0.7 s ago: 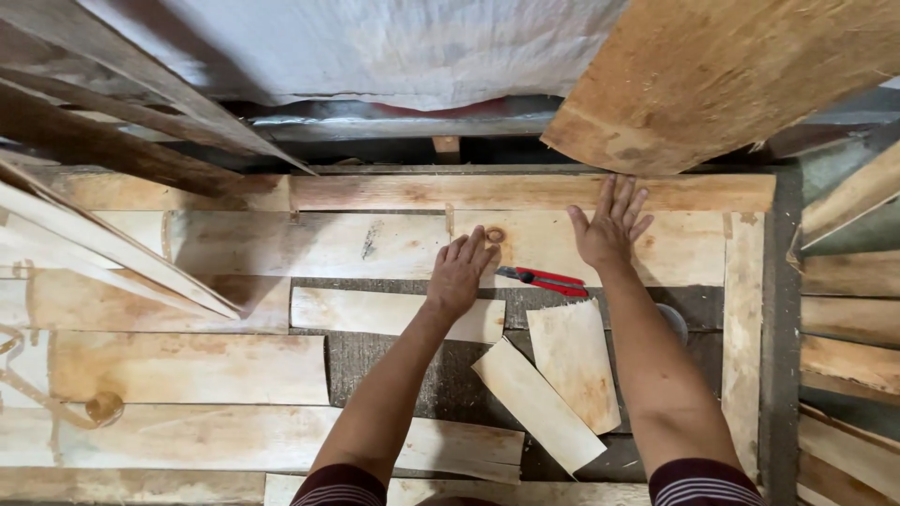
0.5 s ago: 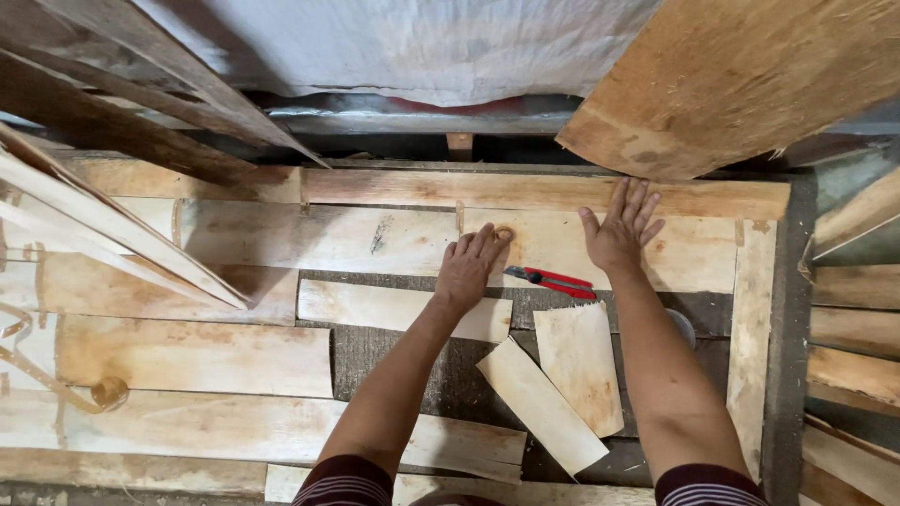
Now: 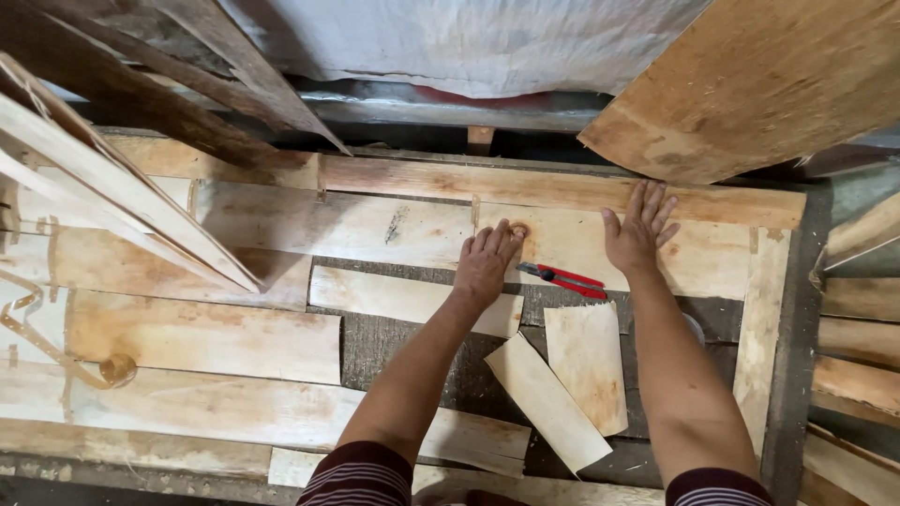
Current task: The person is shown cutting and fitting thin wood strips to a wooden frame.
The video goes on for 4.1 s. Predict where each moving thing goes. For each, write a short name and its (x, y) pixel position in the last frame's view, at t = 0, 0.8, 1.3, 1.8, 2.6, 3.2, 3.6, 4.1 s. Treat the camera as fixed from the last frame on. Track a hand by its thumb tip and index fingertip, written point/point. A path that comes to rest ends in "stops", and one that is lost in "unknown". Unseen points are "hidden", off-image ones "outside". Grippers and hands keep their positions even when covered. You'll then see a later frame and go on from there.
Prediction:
red utility knife: (565, 280) (562, 288) (559, 303) (523, 292) (521, 289) (523, 287) stops
left hand: (488, 266)/(519, 232) (489, 260)/(522, 246) (496, 258)/(525, 245) (489, 269)/(520, 245) (492, 285)/(521, 251) (491, 282)/(522, 247) (494, 284)/(524, 246) (504, 271)/(520, 243)
right hand: (602, 208)/(646, 181) (576, 276)/(573, 257) (559, 311)/(556, 300) (532, 309)/(505, 284) (535, 302)/(498, 282) (532, 298)/(498, 279) stops

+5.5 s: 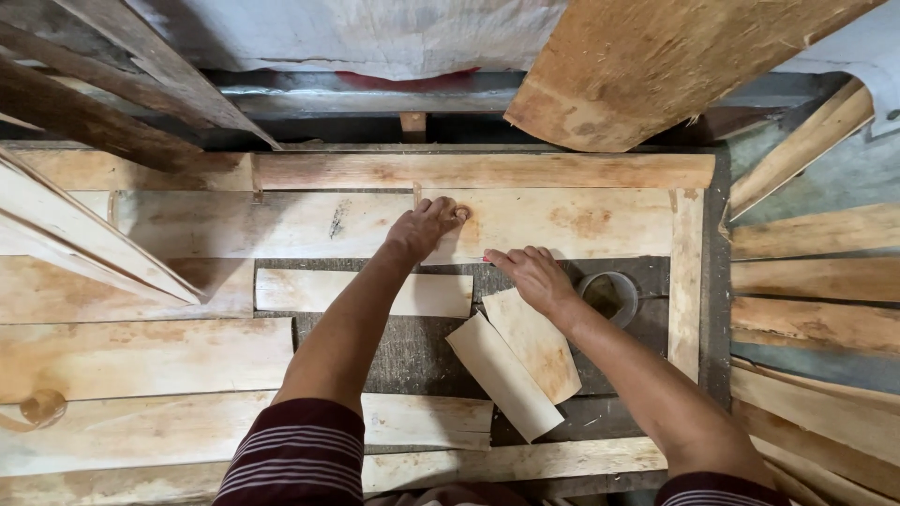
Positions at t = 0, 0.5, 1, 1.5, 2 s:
red utility knife: (516, 259) (530, 259) (542, 259) (558, 259) (584, 261)
right hand: (529, 269)/(490, 250) (544, 268)/(506, 248) (555, 267)/(514, 250) (567, 268)/(531, 249) (601, 273)/(556, 249)

